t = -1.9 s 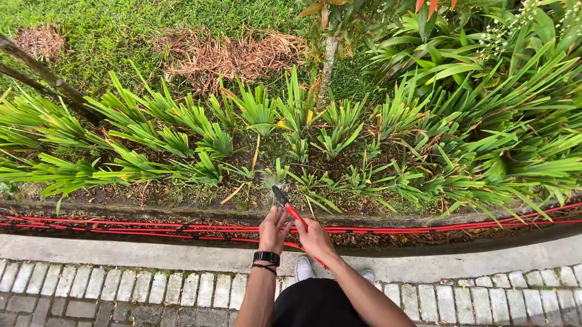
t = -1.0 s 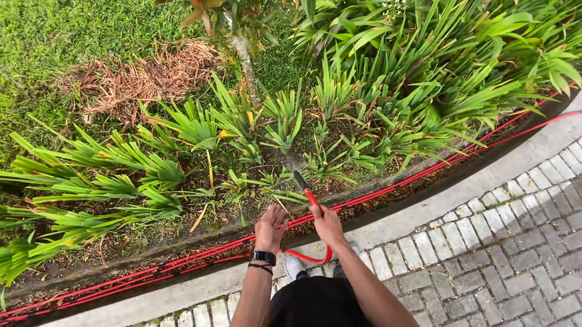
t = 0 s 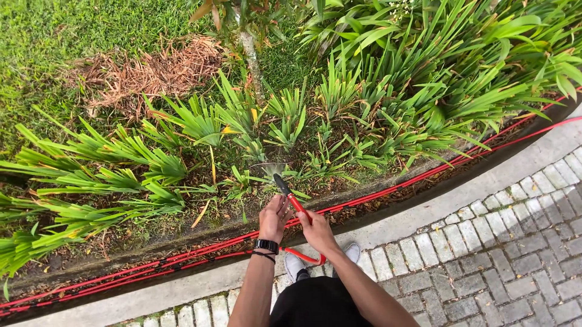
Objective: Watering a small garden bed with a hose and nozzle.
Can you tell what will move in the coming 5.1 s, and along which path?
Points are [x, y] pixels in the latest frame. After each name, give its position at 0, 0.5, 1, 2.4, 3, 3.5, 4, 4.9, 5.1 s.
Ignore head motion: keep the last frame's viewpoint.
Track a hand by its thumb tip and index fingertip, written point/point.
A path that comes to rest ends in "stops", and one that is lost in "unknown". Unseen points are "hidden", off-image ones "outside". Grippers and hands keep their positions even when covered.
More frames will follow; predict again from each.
red garden hose with black spray nozzle: [289, 195] [322, 188] [369, 174] [487, 166] [504, 141] [524, 111] [525, 96] outside [568, 78]
left hand: [275, 198]/[280, 194] [301, 193]/[309, 191] [328, 183]/[334, 183] [477, 174]/[480, 180] [488, 138]/[492, 143] [511, 112]/[514, 117] [512, 98]/[511, 100] [533, 95]/[518, 97] [521, 101]/[505, 102]
right hand: [301, 214]/[298, 214] [330, 206]/[327, 206] [375, 192]/[365, 193] [503, 188]/[483, 187] [528, 156]/[509, 161] [550, 123]/[536, 134] [553, 105]/[538, 117] outside outside/[567, 96]

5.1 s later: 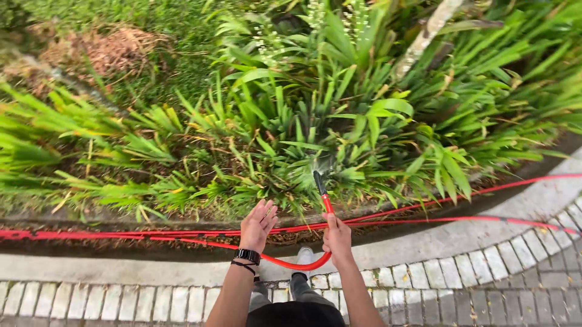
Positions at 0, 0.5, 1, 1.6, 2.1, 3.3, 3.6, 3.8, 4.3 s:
red garden hose with black spray nozzle: [325, 196] [272, 183] [207, 188] [188, 199] [188, 201] [316, 190] [348, 190] [366, 192] [330, 195]
left hand: [260, 207]/[263, 200] [209, 212]/[215, 204] [163, 226]/[171, 217] [149, 240]/[157, 229] [145, 240]/[154, 228] [256, 203]/[262, 196] [287, 196]/[291, 190] [302, 197]/[306, 191] [276, 215]/[278, 208]
right hand: [331, 215]/[321, 215] [279, 202]/[273, 203] [217, 206]/[215, 207] [199, 217]/[199, 216] [197, 221]/[197, 218] [320, 211]/[311, 209] [353, 212]/[343, 209] [370, 214]/[359, 211] [335, 215]/[325, 216]

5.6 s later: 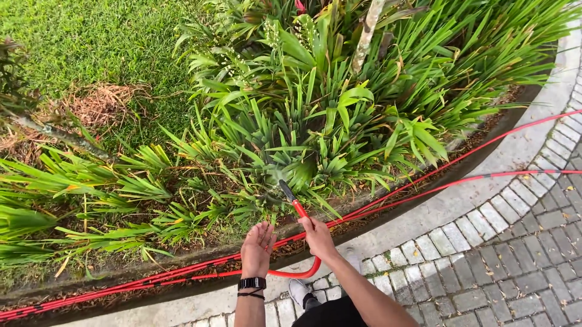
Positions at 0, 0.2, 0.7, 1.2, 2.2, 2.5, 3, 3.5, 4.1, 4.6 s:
red garden hose with black spray nozzle: [295, 202] [300, 204] [313, 203] [325, 195] [329, 184] [348, 180] [329, 197] [280, 215] [245, 231] [257, 197]
left hand: [254, 228]/[261, 224] [261, 228]/[267, 222] [314, 206]/[316, 203] [330, 199]/[332, 200] [316, 204]/[312, 196] [326, 204]/[322, 197] [317, 213]/[311, 205] [268, 242]/[265, 233] [249, 234]/[258, 236] [263, 232]/[266, 226]
right hand: [304, 217]/[298, 222] [312, 220]/[305, 225] [328, 220]/[322, 225] [339, 214]/[334, 223] [341, 201]/[334, 213] [358, 198]/[350, 210] [340, 213]/[335, 225] [292, 231]/[290, 244] [261, 247]/[260, 266] [263, 212]/[256, 219]

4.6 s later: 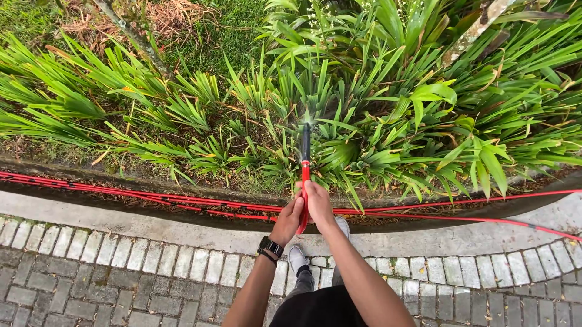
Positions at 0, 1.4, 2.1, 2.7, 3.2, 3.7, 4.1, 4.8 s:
red garden hose with black spray nozzle: [306, 163] [397, 128] [357, 146] [305, 164] [271, 168] [273, 174] [318, 149] [366, 140]
left hand: [300, 200]/[303, 194] [373, 146]/[368, 140] [362, 151]/[348, 146] [309, 167]/[303, 163] [275, 182]/[270, 180] [276, 181]/[272, 177] [301, 158]/[296, 156] [354, 146]/[350, 144]
right hand: [309, 181]/[297, 184] [401, 136]/[398, 129] [366, 150]/[360, 145] [314, 167]/[309, 157] [275, 170]/[273, 164] [277, 176]/[276, 168] [322, 153]/[320, 149] [369, 145]/[367, 140]

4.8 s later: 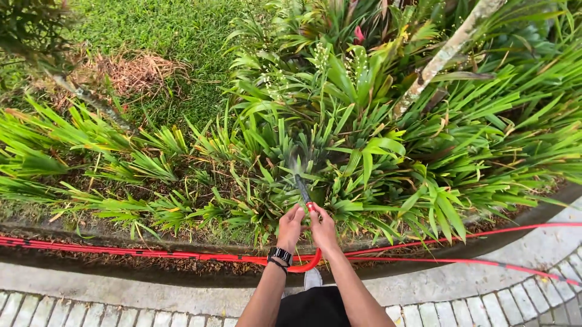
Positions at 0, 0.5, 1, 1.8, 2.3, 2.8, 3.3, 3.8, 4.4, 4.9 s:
red garden hose with black spray nozzle: [309, 204] [311, 208] [314, 201] [322, 198] [307, 204] [328, 198] [348, 198] [347, 206] [411, 195] [357, 211]
left hand: [300, 209]/[299, 204] [290, 214]/[288, 209] [289, 212]/[287, 208] [296, 208]/[294, 203] [297, 207]/[294, 202] [298, 208]/[295, 204] [304, 210]/[302, 205] [311, 214]/[309, 210] [337, 214]/[334, 210] [326, 215]/[321, 211]
right hand: [312, 211]/[312, 203] [312, 215]/[314, 206] [316, 209]/[318, 200] [323, 207]/[325, 199] [309, 211]/[309, 204] [329, 206]/[330, 198] [348, 208]/[350, 202] [347, 212]/[348, 205] [412, 205]/[410, 197] [359, 218]/[358, 212]

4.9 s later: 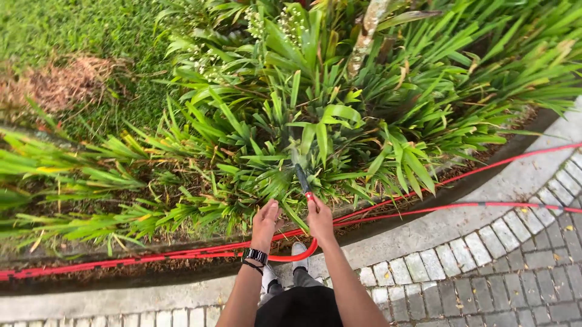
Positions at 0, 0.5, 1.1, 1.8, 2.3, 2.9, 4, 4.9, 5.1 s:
red garden hose with black spray nozzle: [308, 193] [288, 214] [258, 270] [327, 275] [400, 253] [489, 202] [360, 180] [397, 163] [405, 166]
left hand: [274, 205]/[273, 200] [252, 230]/[250, 224] [229, 290]/[231, 276] [292, 280]/[292, 266] [362, 256]/[354, 246] [400, 236]/[391, 227] [359, 188]/[356, 181] [384, 170]/[376, 166] [393, 168]/[384, 164]
right hand: [310, 201]/[311, 193] [291, 220]/[291, 213] [260, 277]/[263, 264] [329, 284]/[328, 271] [404, 261]/[395, 250] [495, 210]/[485, 201] [366, 188]/[366, 180] [401, 168]/[400, 166] [409, 169]/[407, 167]

